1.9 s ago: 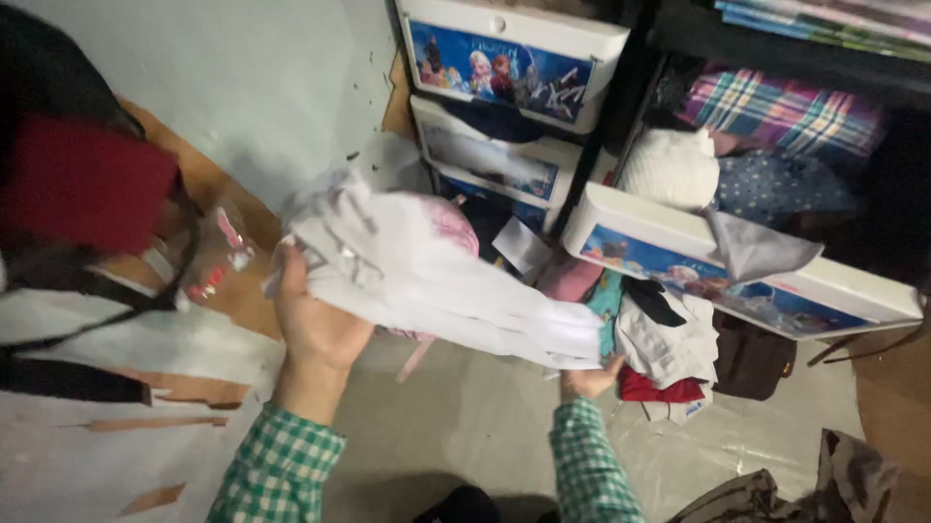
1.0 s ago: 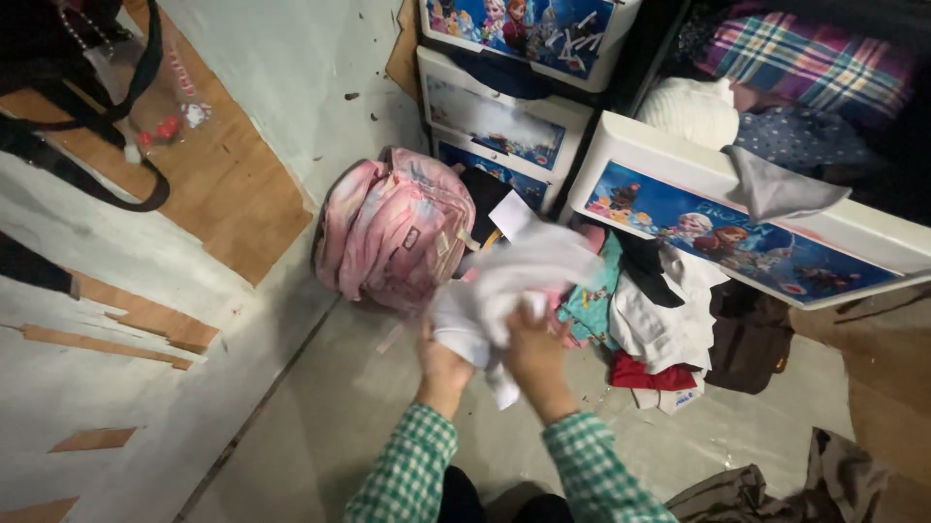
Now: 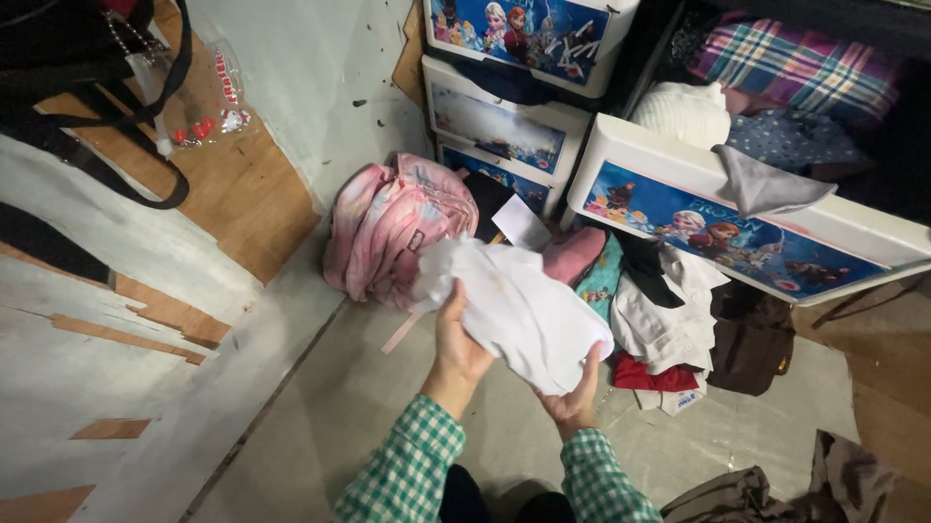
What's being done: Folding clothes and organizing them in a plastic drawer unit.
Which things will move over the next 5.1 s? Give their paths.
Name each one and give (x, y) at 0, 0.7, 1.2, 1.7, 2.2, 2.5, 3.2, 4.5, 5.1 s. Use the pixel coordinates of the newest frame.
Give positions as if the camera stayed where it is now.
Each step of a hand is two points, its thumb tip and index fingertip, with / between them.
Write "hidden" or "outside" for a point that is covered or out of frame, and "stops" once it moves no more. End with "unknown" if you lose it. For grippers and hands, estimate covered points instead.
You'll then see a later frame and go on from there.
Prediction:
small white garment: (516, 312) (484, 345) (571, 354) (545, 351) (465, 341) (480, 333) (496, 322) stops
white long-sleeved shirt: (682, 115) (682, 115) (682, 115) (682, 115) (682, 115) (682, 115) hidden (672, 108) (704, 59)
left hand: (456, 280)/(484, 261) (381, 319)/(403, 301) (566, 418)/(558, 348) (528, 360)/(517, 332) (461, 332)/(474, 332) (457, 325)/(471, 331) (457, 313)/(434, 301) (649, 86)/(667, 81) (662, 66)/(667, 59)
right hand: (601, 343)/(556, 327) (586, 343)/(572, 340) (583, 338)/(553, 330) (556, 353)/(548, 338) (534, 333)/(526, 328) (532, 320)/(515, 321) (537, 349)/(548, 327) (690, 105)/(690, 134) (724, 38)/(713, 40)

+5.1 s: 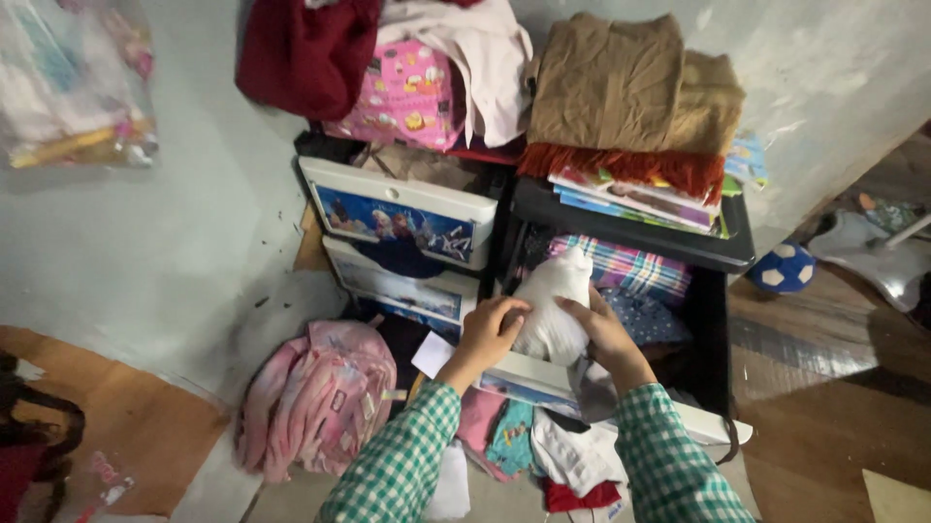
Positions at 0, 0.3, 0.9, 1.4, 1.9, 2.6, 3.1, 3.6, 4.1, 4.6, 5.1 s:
white long-sleeved shirt: (553, 305) (518, 283) (333, 370) (372, 381) (401, 388) (357, 414) (357, 440) (359, 423) (369, 382) (308, 417) (336, 420)
left hand: (520, 318)/(523, 308) (468, 285)/(501, 304) (316, 358)/(360, 326) (298, 391)/(303, 371) (398, 410)/(394, 368) (317, 353)/(328, 335) (361, 423)/(370, 380) (298, 382)/(325, 373) (205, 391)/(242, 397) (243, 376)/(283, 378) (263, 373)/(291, 369)
right hand: (561, 300)/(557, 289) (527, 277)/(517, 247) (347, 338)/(322, 334) (418, 325)/(419, 309) (407, 328)/(418, 308) (380, 415)/(380, 396) (403, 333)/(389, 336) (437, 362)/(426, 354) (528, 289)/(515, 274) (407, 426)/(400, 363) (421, 381)/(408, 363)

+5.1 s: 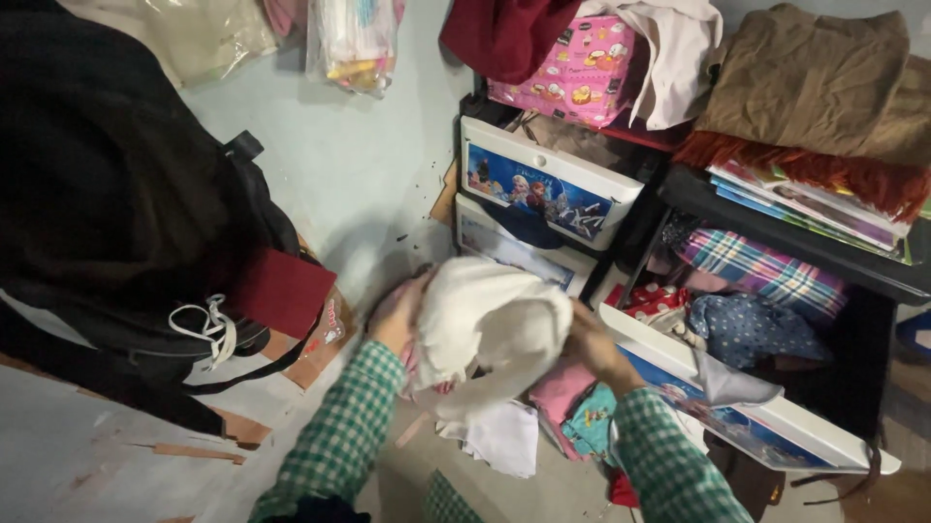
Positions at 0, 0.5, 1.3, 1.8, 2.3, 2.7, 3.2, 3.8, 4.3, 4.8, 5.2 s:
white long-sleeved shirt: (487, 327) (560, 371) (526, 353) (537, 328) (577, 326) (550, 326) (545, 325) (565, 325) (571, 341) (549, 336) (550, 303)
left hand: (435, 276)/(451, 280) (527, 328)/(530, 296) (516, 322)/(494, 316) (500, 317)/(495, 284) (463, 300)/(461, 290) (413, 275)/(418, 266) (368, 268)/(375, 258) (380, 262)/(376, 251) (408, 288)/(442, 304) (441, 280)/(457, 279) (384, 233)/(381, 220)
right hand: (558, 317)/(546, 301) (565, 292)/(542, 308) (570, 334)/(571, 330) (672, 259)/(651, 255) (728, 246)/(698, 253) (725, 259)/(702, 262) (729, 311)/(726, 298) (775, 295)/(772, 281) (740, 278)/(698, 258) (686, 279)/(689, 266) (724, 280)/(733, 260)

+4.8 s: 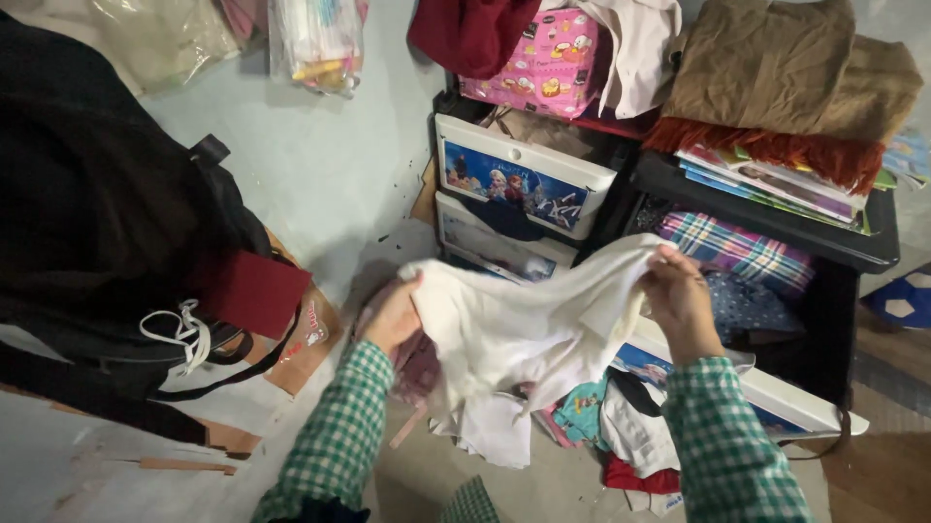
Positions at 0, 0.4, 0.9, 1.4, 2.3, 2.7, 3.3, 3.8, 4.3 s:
white long-sleeved shirt: (531, 323) (530, 291) (558, 290) (528, 285) (526, 301) (562, 322) (566, 357) (575, 353) (577, 343)
left hand: (422, 275)/(439, 273) (362, 231)/(358, 218) (398, 226)/(402, 202) (375, 219)/(373, 212) (399, 239)/(388, 239) (432, 260)/(438, 258) (456, 217)/(455, 209) (468, 226)/(468, 217) (479, 235)/(487, 226)
right hand: (659, 258)/(661, 246) (695, 257)/(703, 238) (777, 245)/(777, 242) (682, 272)/(686, 261) (663, 285)/(651, 266) (741, 276)/(704, 268) (768, 309)/(749, 296) (734, 327)/(731, 317) (711, 335)/(707, 315)

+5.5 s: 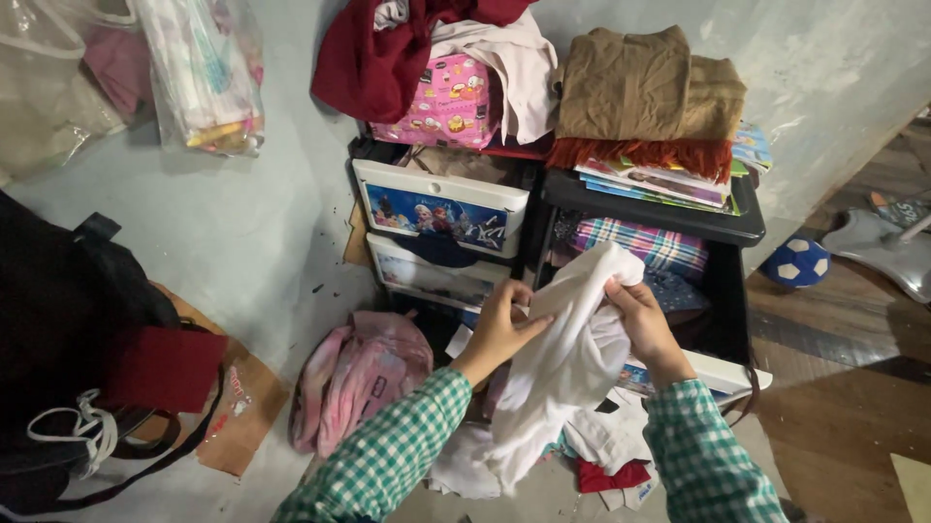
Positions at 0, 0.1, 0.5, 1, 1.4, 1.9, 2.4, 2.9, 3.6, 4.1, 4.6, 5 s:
white long-sleeved shirt: (564, 356) (566, 357) (561, 364) (544, 378) (531, 365) (531, 355) (511, 341) (526, 356) (525, 367) (497, 342) (480, 353) (472, 364)
left hand: (549, 318)/(530, 289) (555, 325)/(544, 311) (514, 295)/(514, 290) (508, 303)/(481, 295) (419, 257)/(418, 259) (395, 238)/(402, 235) (366, 238)/(373, 240) (371, 240)/(378, 241) (396, 257)/(398, 260) (483, 268)/(499, 265) (462, 293)/(460, 256) (481, 306)/(472, 280)
right hand: (610, 281)/(591, 283) (611, 282)/(591, 284) (628, 296)/(610, 295) (614, 348)/(608, 314) (673, 335)/(669, 328) (689, 326)/(685, 321) (688, 291)/(679, 290) (671, 281)/(666, 284) (647, 323)/(642, 327) (526, 253)/(508, 244) (495, 278)/(479, 268) (494, 300)/(482, 284)

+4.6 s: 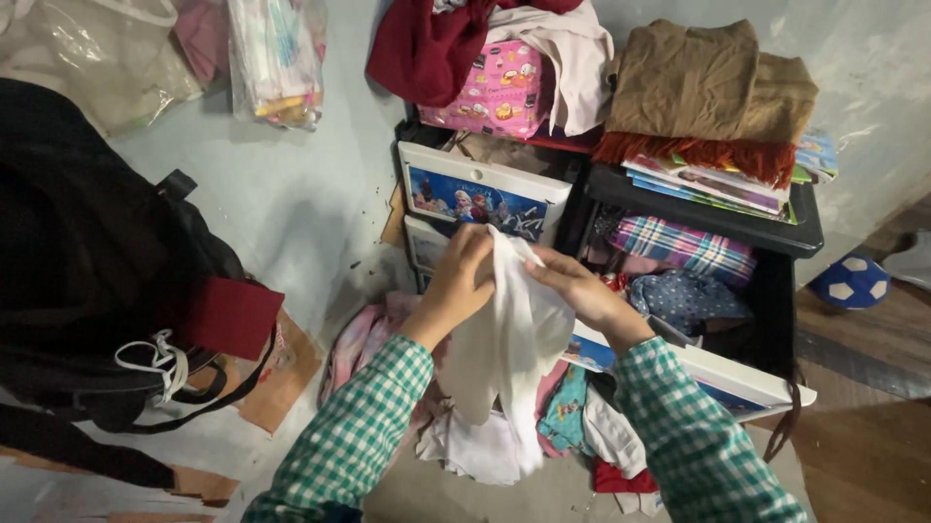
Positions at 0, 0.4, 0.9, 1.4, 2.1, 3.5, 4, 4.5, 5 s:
white long-sleeved shirt: (509, 337) (499, 348) (479, 340) (463, 328) (444, 344) (452, 327) (532, 330) (561, 326) (538, 336)
left hand: (495, 277)/(498, 239) (513, 291)/(506, 265) (493, 271)/(466, 245) (501, 273)/(483, 258) (461, 269)/(448, 248) (447, 213)/(421, 198) (434, 239)/(426, 222) (461, 232)/(456, 228) (483, 267)/(464, 232)
right hand: (530, 264)/(515, 254) (527, 287)/(516, 270) (548, 322)/(550, 316) (507, 322)/(516, 280) (503, 337)/(507, 324) (575, 399)/(574, 388) (796, 394)/(776, 381) (836, 390)/(822, 390) (781, 415)/(780, 415)

